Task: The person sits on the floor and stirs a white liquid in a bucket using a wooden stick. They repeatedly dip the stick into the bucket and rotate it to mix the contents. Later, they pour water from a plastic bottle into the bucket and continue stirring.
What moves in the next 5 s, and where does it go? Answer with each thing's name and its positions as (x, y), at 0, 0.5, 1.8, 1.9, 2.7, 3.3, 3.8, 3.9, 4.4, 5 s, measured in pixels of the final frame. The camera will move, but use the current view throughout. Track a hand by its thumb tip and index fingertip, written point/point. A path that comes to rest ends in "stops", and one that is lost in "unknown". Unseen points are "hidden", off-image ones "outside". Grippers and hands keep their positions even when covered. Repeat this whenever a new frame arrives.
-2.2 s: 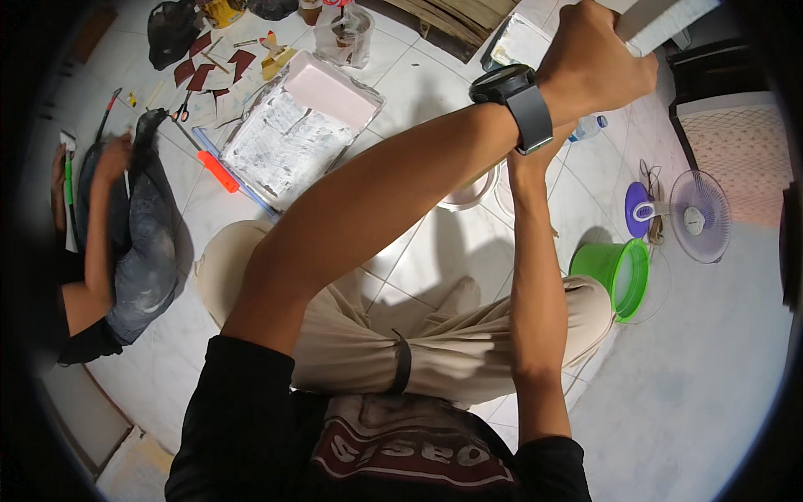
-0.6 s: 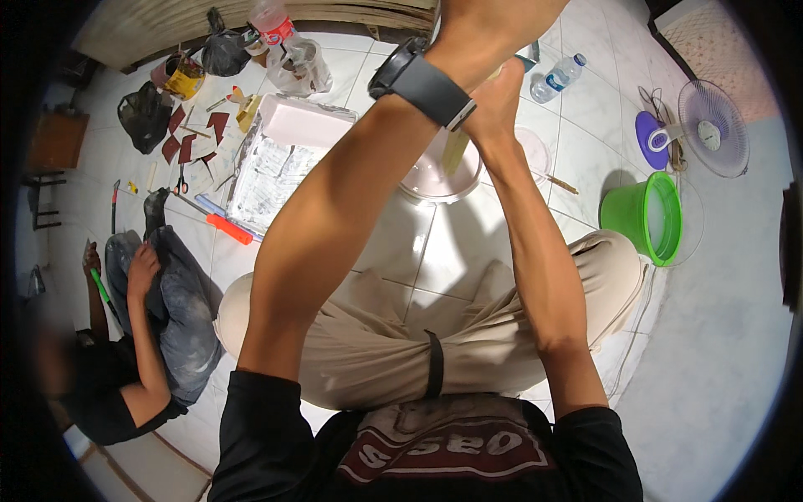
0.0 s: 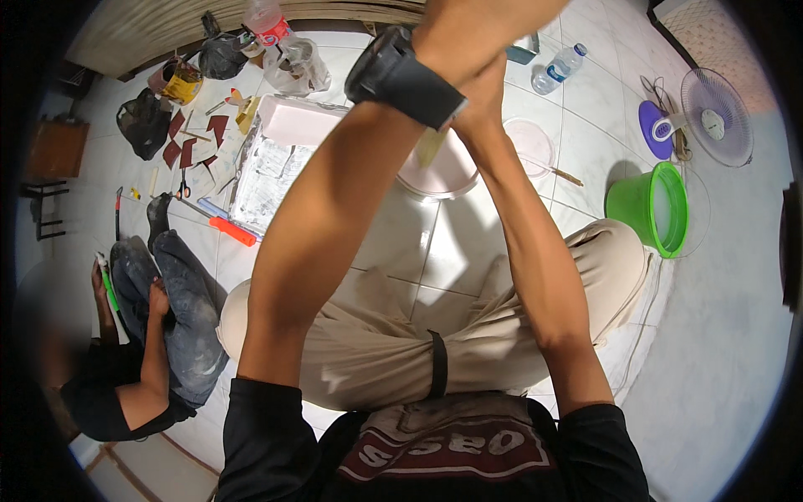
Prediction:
long flat wooden stick: (432, 143) (426, 46) (480, 58) (466, 49) outside (501, 97) (506, 79) (487, 92) (536, 76) (526, 78)
left hand: outside outside outside outside outside outside (390, 21)/(382, 39) (380, 39)/(373, 55) (364, 65)/(359, 76) (366, 63)/(362, 77)
right hand: (429, 45)/(429, 54) (385, 36)/(394, 35) (439, 43)/(440, 54) (425, 35)/(428, 39) (473, 63)/(472, 57) (449, 85)/(454, 116) (457, 66)/(463, 93) (434, 87)/(447, 117) (489, 59)/(507, 87) (476, 61)/(490, 86)

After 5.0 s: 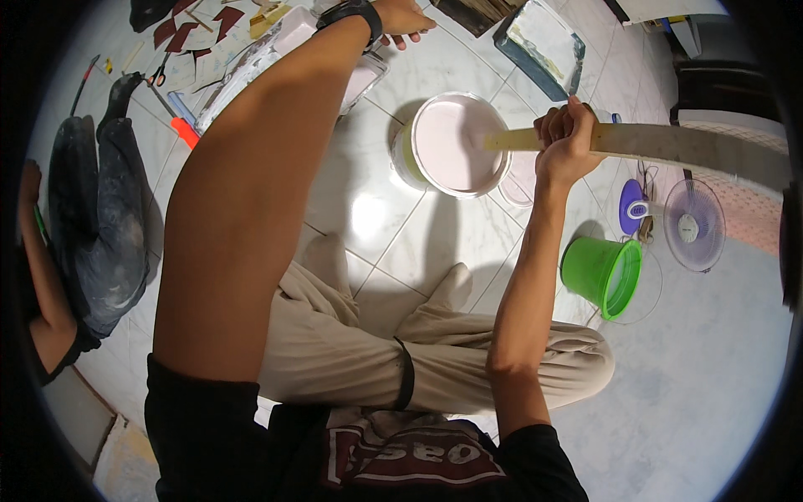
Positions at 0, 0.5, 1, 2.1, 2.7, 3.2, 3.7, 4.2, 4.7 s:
long flat wooden stick: (605, 139) (604, 143) (599, 120) (592, 125) (623, 188) (588, 194) (641, 204) (633, 208) (613, 158)
left hand: (431, 27)/(415, 37) (432, 27)/(417, 35) (432, 28)/(418, 37) (425, 26)/(411, 36) (426, 21)/(411, 31) (440, 24)/(427, 34) (445, 25)/(430, 37) (448, 26)/(435, 38) (435, 24)/(422, 34)
right hand: (570, 97)/(569, 126) (581, 101)/(571, 124) (567, 84)/(556, 98) (555, 91)/(553, 122) (605, 154)/(595, 179) (650, 200)/(635, 219) (741, 252)/(718, 279) (732, 229)/(704, 256) (579, 114)/(581, 149)

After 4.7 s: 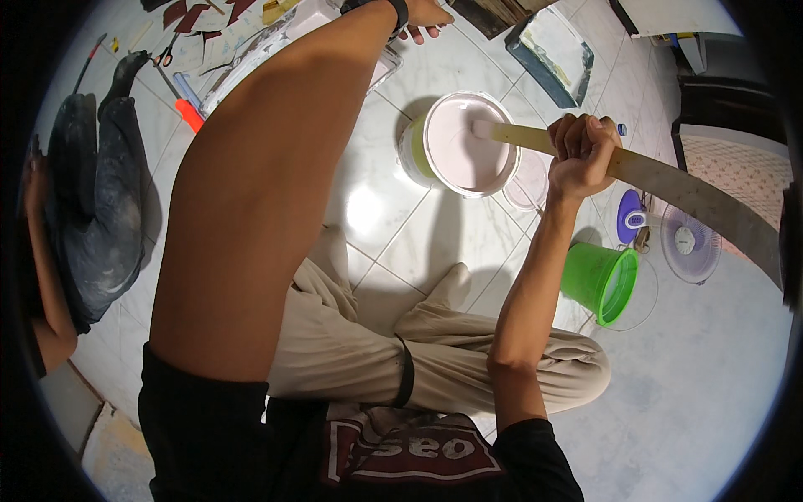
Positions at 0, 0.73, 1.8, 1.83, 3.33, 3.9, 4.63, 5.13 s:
long flat wooden stick: (622, 164) (629, 123) (597, 71) (596, 72) (600, 85) (606, 114) (603, 114) (590, 70)
left hand: (450, 21)/(436, 30) outside/(616, 1) (734, 91)/(711, 90) (729, 88)/(708, 89) (712, 59)/(694, 63) (729, 120)/(712, 126) (731, 132)/(713, 136) (717, 66)/(700, 79)
right hand: (592, 120)/(592, 154) (594, 90)/(589, 114) (526, 31)/(512, 36) (527, 34)/(513, 38) (550, 53)/(535, 65) (544, 78)/(535, 81) (544, 68)/(532, 71) (545, 31)/(533, 39)

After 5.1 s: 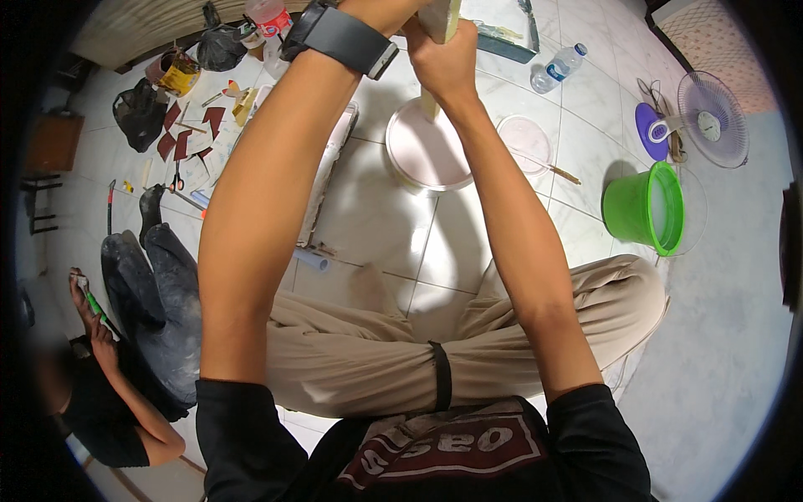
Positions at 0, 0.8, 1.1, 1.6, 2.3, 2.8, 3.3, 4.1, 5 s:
long flat wooden stick: (439, 25) (439, 17) (469, 47) (438, 14) (448, 20) (486, 51) (436, 34) (436, 31) (482, 54)
right hand: (403, 20)/(404, 32) (406, 17)/(409, 30) (422, 41)/(417, 51) (412, 18)/(414, 27) (421, 19)/(421, 29) (440, 51)/(438, 60) (403, 26)/(400, 36) (398, 29)/(398, 39) (439, 50)/(446, 63)

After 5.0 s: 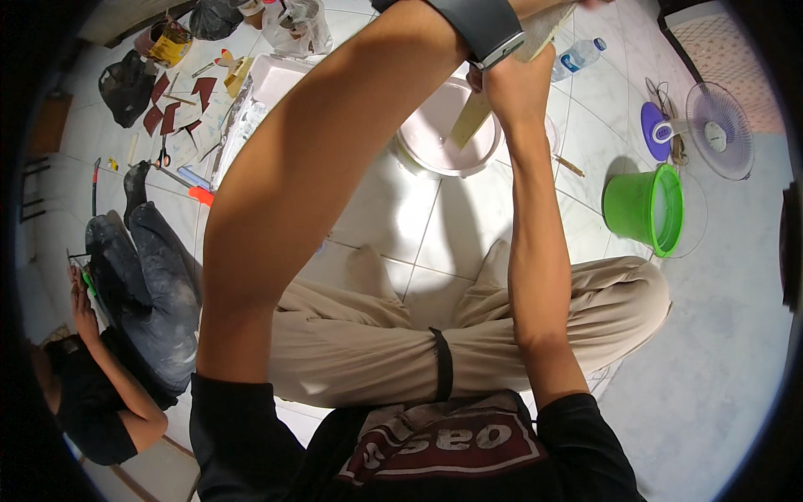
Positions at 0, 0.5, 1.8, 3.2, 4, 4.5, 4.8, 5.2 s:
long flat wooden stick: (532, 40) (494, 25) (502, 25) (478, 14) (521, 26) (473, 3) (512, 31) outside
right hand: (475, 28)/(481, 42) (444, 7)/(444, 21) (442, 11)/(441, 26) outside/(427, 12) (458, 12)/(457, 27) outside (457, 16)/(455, 27) outside

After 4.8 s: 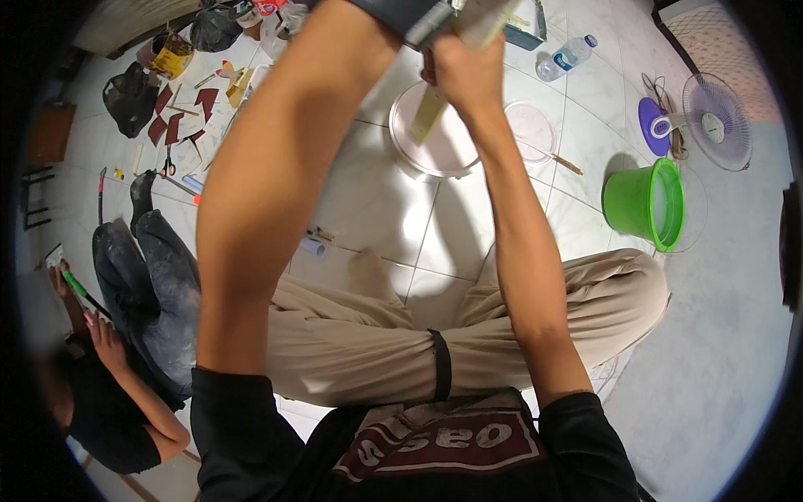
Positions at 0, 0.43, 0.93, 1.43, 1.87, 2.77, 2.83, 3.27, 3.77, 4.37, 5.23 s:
long flat wooden stick: (479, 28) (438, 1) (498, 22) (435, 12) (465, 0) (512, 3) (541, 1) (593, 60) (600, 97) (575, 126) (619, 102)
right hand: (427, 19)/(428, 30) outside/(405, 2) (452, 20)/(452, 36) (403, 0)/(399, 13) outside/(431, 4) outside/(478, 18) outside/(504, 19) (568, 26)/(570, 69) (596, 63)/(581, 94) (637, 108)/(623, 129) (734, 91)/(717, 118)

